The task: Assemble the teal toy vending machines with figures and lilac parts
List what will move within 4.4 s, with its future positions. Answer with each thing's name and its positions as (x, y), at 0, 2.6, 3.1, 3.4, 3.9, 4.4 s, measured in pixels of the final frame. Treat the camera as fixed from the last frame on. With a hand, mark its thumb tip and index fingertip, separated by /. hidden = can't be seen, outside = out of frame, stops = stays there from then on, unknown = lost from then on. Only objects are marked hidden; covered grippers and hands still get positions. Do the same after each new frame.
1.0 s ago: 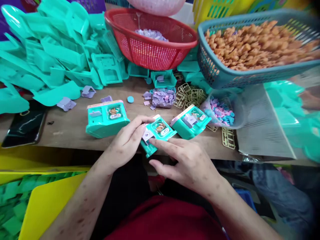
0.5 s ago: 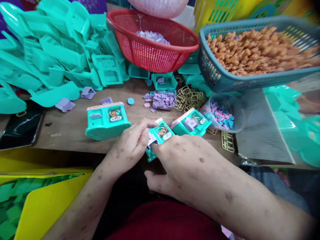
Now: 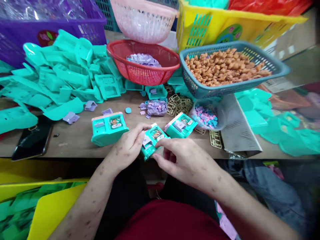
teal toy vending machine with pink top: (109, 129) (109, 129) (109, 129) (109, 129) (109, 129) (115, 141)
teal toy vending machine with pink top: (153, 140) (153, 131) stops
lilac plastic chute part: hidden hidden (152, 49) (131, 33) (96, 123) (98, 142)
left hand: (149, 132)/(154, 129) (151, 66)/(152, 62) (154, 54)/(152, 51) (135, 41)/(132, 29) (102, 124)/(106, 118) (99, 147)/(108, 134)

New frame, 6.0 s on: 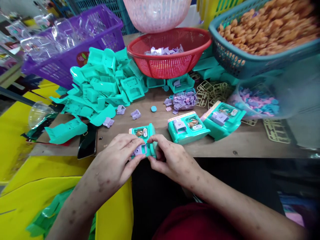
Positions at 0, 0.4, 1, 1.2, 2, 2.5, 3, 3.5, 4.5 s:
teal toy vending machine with pink top: (142, 141) (143, 141) (143, 142) (142, 142) (140, 141) (142, 151) (151, 175) (171, 210) (181, 199)
lilac plastic chute part: (138, 151) (137, 151) (138, 149) (138, 150) (131, 150) (135, 151) (136, 204) outside outside
left hand: (143, 156)/(147, 143) (143, 155)/(147, 144) (132, 155)/(137, 140) (132, 146)/(129, 137) (130, 144)/(132, 131) (133, 150)/(135, 143) (138, 209)/(111, 167) outside/(118, 186) outside/(138, 184)
right hand: (152, 158)/(147, 144) (151, 158)/(147, 144) (152, 158)/(147, 144) (152, 159)/(139, 145) (147, 165)/(132, 144) (139, 152)/(132, 140) (145, 212)/(158, 147) unknown

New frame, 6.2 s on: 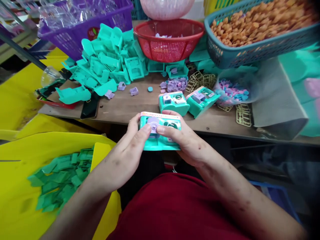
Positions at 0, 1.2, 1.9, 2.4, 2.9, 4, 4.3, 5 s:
teal toy vending machine with pink top: (161, 131) (168, 134) (175, 137) (158, 139) (137, 109) (157, 87) stops
lilac plastic chute part: (153, 126) (155, 126) (158, 161) (145, 144) (130, 101) (137, 93) stops
right hand: (155, 127)/(163, 112) (153, 137)/(168, 114) (158, 171)/(188, 101) (151, 149)/(167, 110) (207, 117)/(205, 107) (231, 89)/(229, 83) (230, 85)/(231, 85) (247, 73)/(242, 69)

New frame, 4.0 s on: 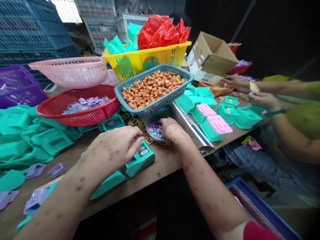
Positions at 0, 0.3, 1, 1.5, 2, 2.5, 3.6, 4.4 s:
small pink plastic token: hidden hidden (162, 121) (150, 136) (127, 154) (127, 157) hidden hidden
small blue plastic token: hidden hidden hidden (126, 141) (85, 176) (86, 175) hidden hidden
right hand: (161, 129)/(159, 124) (160, 126)/(161, 124) (163, 119)/(158, 117) (149, 135)/(146, 128) (129, 154)/(126, 148) (127, 158)/(125, 156) (127, 157)/(121, 156) (126, 157)/(122, 157)

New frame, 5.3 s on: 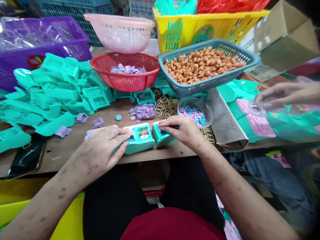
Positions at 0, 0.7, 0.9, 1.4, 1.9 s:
left hand: (127, 145)/(133, 134) (150, 106)/(152, 108) (149, 104)/(152, 105) (83, 136)/(84, 134) (89, 137)/(91, 135)

